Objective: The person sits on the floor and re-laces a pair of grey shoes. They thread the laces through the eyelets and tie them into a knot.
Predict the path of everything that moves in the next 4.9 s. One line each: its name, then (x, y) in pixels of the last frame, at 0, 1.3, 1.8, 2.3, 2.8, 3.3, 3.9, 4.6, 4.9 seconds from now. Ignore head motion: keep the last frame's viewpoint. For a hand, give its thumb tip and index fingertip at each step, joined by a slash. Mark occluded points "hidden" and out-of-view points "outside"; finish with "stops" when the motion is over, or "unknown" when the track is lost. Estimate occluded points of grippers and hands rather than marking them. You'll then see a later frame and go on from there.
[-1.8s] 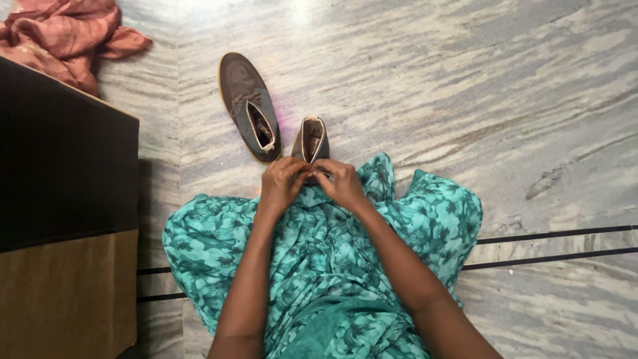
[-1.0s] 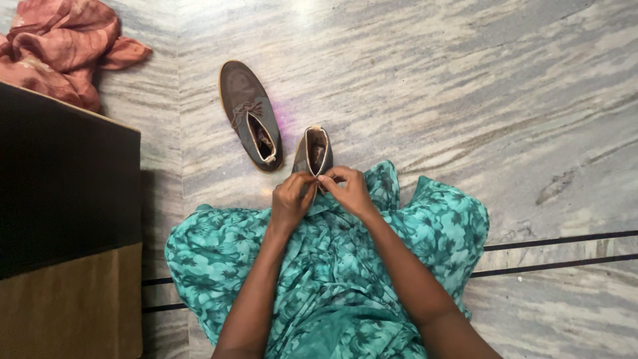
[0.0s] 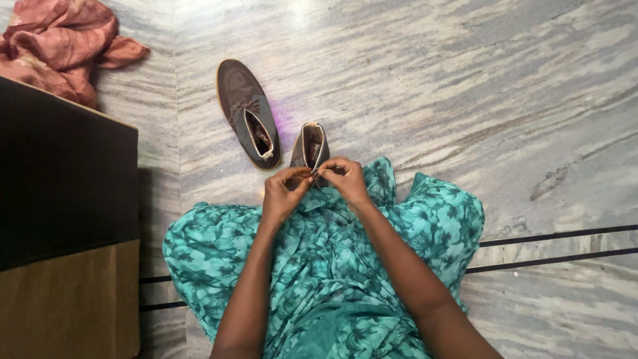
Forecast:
brown shoelace: (314, 175) (310, 177) (310, 181) (311, 184) (306, 186) (314, 180) stops
left hand: (310, 179)/(309, 170) (305, 170)/(305, 171) (304, 197)/(295, 185) (302, 199)/(294, 195) (267, 204)/(269, 200) (314, 190)/(313, 186) (310, 184)/(307, 176) (313, 181)/(314, 169) (312, 180)/(312, 169)

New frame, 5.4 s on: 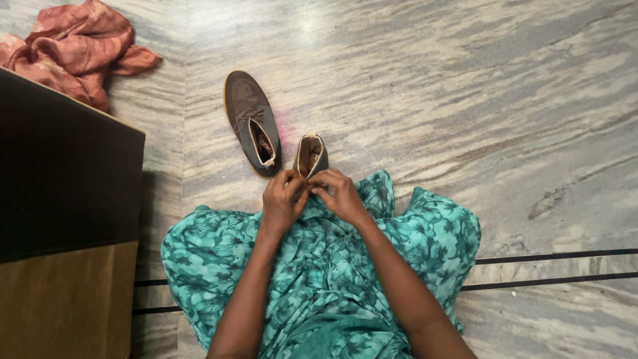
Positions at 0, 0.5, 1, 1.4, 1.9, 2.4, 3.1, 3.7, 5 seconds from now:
right hand: (314, 190)/(312, 182) (312, 186)/(313, 179) (316, 186)/(316, 181) (313, 185)/(314, 181) (315, 185)/(314, 182) (312, 188)/(312, 182) (315, 184)/(316, 183) (316, 186)/(317, 182) (322, 175)/(330, 169)

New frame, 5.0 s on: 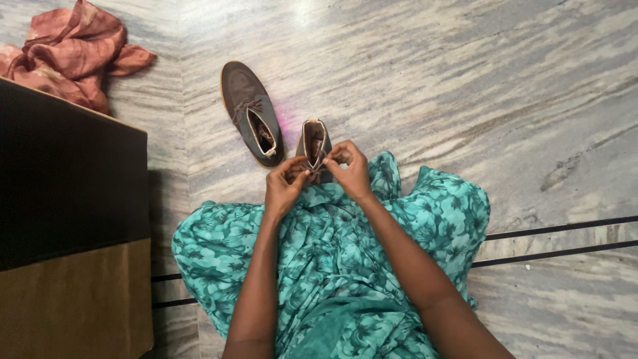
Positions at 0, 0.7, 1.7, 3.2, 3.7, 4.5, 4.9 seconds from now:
left hand: (307, 172)/(306, 159) (307, 170)/(302, 154) (309, 174)/(302, 152) (308, 173)/(304, 171) (303, 170)/(298, 172) (309, 180)/(303, 176) (303, 177)/(303, 173)
right hand: (325, 159)/(333, 152) (322, 162)/(327, 149) (324, 175)/(328, 173) (317, 177)/(320, 175) (317, 184)/(320, 186) (307, 192)/(309, 162) (314, 184)/(308, 162)

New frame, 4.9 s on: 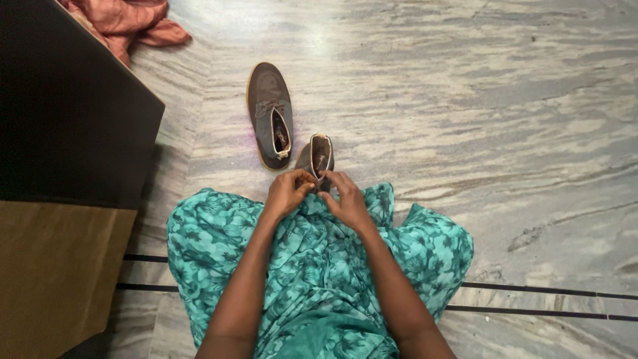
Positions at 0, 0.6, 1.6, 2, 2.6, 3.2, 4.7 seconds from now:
brown shoelace: (319, 186) (328, 185) (324, 185) (325, 183) (326, 184) (326, 184) (338, 176)
left hand: (312, 185)/(312, 182) (325, 185)/(318, 182) (317, 184)/(316, 183) (316, 183)/(316, 183) (318, 183)/(317, 183) (318, 183)/(317, 183) (331, 175)/(327, 169)
right hand: (322, 194)/(323, 172) (334, 187)/(330, 172) (337, 180)/(337, 179) (340, 177)/(342, 176) (322, 197)/(325, 197) (320, 195)/(327, 193) (343, 190)/(343, 184)

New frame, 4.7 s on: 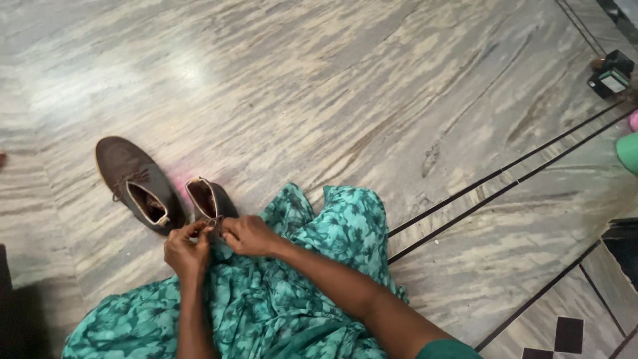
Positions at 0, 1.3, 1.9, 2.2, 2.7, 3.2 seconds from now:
left hand: (209, 227)/(202, 224) (220, 229)/(211, 227) (223, 228)/(210, 228) (221, 224)/(205, 230) (219, 226)/(210, 230) (214, 232)/(208, 237)
right hand: (225, 236)/(223, 230) (258, 262)/(261, 254) (258, 261)/(261, 253) (258, 259)/(261, 252) (258, 259)/(261, 252) (248, 263)/(251, 260)

